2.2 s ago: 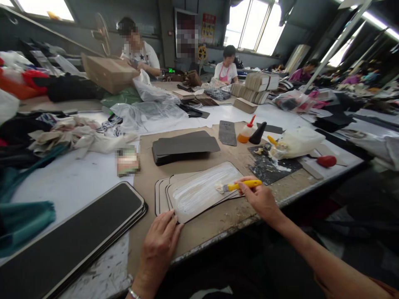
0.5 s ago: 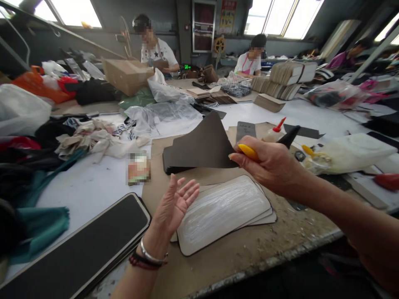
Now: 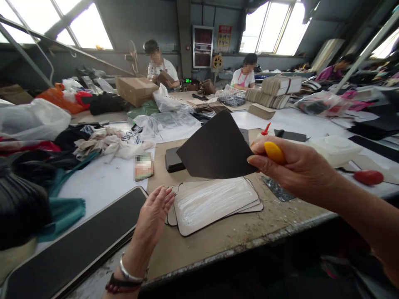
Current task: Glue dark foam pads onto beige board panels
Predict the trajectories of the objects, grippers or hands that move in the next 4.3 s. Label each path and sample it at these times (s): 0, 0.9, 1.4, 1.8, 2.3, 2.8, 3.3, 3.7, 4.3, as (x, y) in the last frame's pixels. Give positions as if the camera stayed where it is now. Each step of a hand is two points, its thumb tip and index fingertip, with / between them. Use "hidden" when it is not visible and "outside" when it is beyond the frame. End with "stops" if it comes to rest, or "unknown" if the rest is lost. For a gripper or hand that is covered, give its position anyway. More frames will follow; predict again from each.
yellow-handled glue brush: (275, 153) (271, 178) (255, 187) (254, 186) (254, 185) (252, 186) (247, 191) (247, 191) (248, 186)
dark foam pad: (218, 151) (216, 195) (214, 202) (214, 203) (217, 200) (213, 203) (204, 208) (207, 204) (203, 208)
beige board panel: (215, 202) (215, 202) (215, 202) (215, 202) (215, 202) (214, 204) (204, 209) (206, 205) (203, 209)
left hand: (163, 190)/(165, 187) (178, 212)/(173, 219) (186, 213)/(181, 225) (184, 215)/(180, 226) (181, 217)/(178, 223) (182, 213)/(176, 222) (171, 215)/(163, 225) stops
right hand: (248, 159)/(258, 164) (260, 177)/(265, 182) (251, 189)/(252, 191) (250, 189)/(251, 191) (249, 189)/(252, 192) (248, 189)/(251, 191) (241, 195)/(245, 198) (241, 195)/(245, 198) (239, 192)/(246, 194)

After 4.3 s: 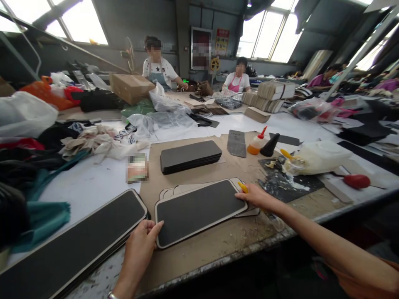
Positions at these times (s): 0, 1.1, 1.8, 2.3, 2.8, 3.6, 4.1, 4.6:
yellow-handled glue brush: (244, 189) (244, 187) (249, 191) (249, 186) (174, 186) (142, 190) (146, 193) (195, 178)
dark foam pad: (199, 212) (201, 207) (204, 212) (201, 208) (91, 241) (43, 257) (54, 260) (50, 261)
beige board panel: (199, 213) (202, 208) (204, 213) (201, 209) (97, 239) (47, 256) (55, 260) (49, 264)
left hand: (164, 220)/(158, 230) (158, 211)/(157, 226) (168, 218)/(163, 228) (158, 220)/(156, 229) outside outside outside unknown
right hand: (236, 195)/(243, 197) (235, 194)/(246, 197) (240, 198)/(247, 201) (237, 192)/(245, 196) (157, 195)/(170, 196) (127, 201)/(139, 202) (135, 199)/(144, 203) (178, 175)/(184, 184)

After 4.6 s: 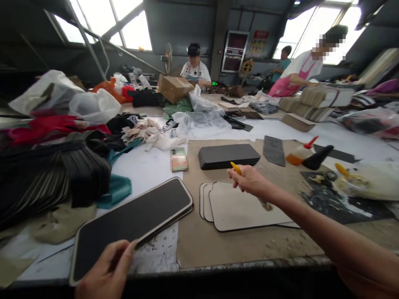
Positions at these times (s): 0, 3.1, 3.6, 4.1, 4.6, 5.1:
yellow-handled glue brush: (244, 177) (364, 174) (382, 182) outside (246, 201) (256, 194)
right hand: (228, 172)/(231, 181) (358, 174)/(357, 175) (377, 181)/(375, 183) outside (250, 193)/(249, 196) (257, 187)/(256, 190)

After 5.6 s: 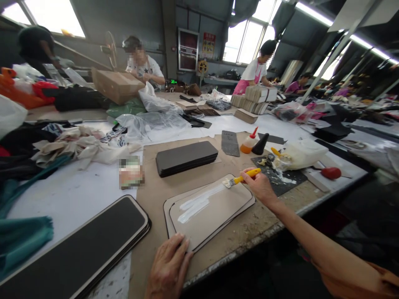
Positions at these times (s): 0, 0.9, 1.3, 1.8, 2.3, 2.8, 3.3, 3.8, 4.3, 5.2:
yellow-handled glue brush: (243, 177) (199, 233) (256, 195) (250, 178) (223, 210) (266, 201) (209, 260) (206, 215) (247, 185) (265, 202)
left hand: (188, 255)/(188, 241) (186, 255)/(188, 248) (188, 256)/(188, 249) (188, 259)/(188, 248) (189, 258)/(188, 248) (186, 259)/(188, 249) (185, 259)/(189, 252) stops
right hand: (240, 172)/(242, 175) (198, 231)/(198, 233) (255, 190)/(256, 192) (247, 177)/(246, 178) (224, 206)/(223, 207) (265, 200)/(263, 201) (209, 260)/(204, 260) (204, 216)/(202, 216) (245, 184)/(244, 185) (264, 199)/(262, 200)

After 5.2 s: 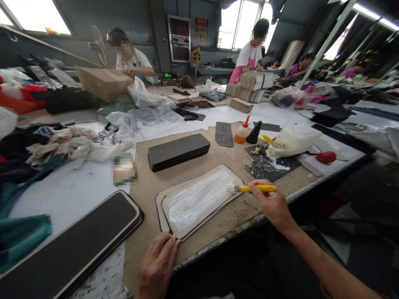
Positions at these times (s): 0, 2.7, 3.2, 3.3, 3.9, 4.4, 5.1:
yellow-handled glue brush: (252, 189) (205, 151) (222, 154) (221, 153) (224, 149) (246, 173) (233, 170)
dark foam pad: (179, 148) (169, 151) (171, 144) (168, 147) (158, 156) (208, 200) (207, 197)
right hand: (250, 186)/(250, 187) (194, 148)/(193, 152) (208, 158)/(210, 152) (208, 155)/(213, 149) (210, 126)/(209, 145) (237, 177)/(242, 181) (229, 173)/(232, 175)

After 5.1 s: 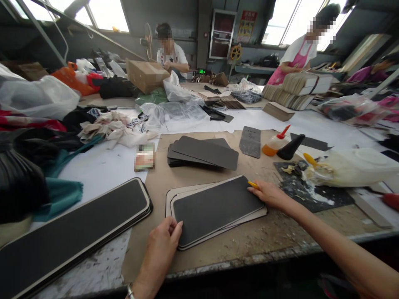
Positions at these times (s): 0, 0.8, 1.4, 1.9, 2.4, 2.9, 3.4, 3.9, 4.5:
yellow-handled glue brush: (254, 185) (256, 192) (254, 193) (255, 193) (253, 193) (255, 193) (255, 194) (254, 193) (259, 192)
dark foam pad: (218, 208) (213, 208) (209, 212) (211, 210) (205, 214) stops
beige board panel: (218, 210) (218, 210) (208, 214) (211, 212) (205, 215) stops
left hand: (179, 223)/(176, 235) (166, 225)/(167, 226) (164, 220)/(160, 230) (164, 219)/(160, 230) (169, 223)/(159, 227) (167, 222)/(160, 227) (164, 223)/(160, 227) (164, 219)/(161, 226) (168, 218)/(162, 226)
right hand: (250, 188)/(252, 191) (249, 193)/(252, 198) (248, 197)/(252, 198) (248, 197)/(252, 198) (247, 198)/(251, 198) (245, 202)/(253, 203) (245, 202)/(255, 205) (245, 202)/(257, 205) (248, 201)/(254, 202)

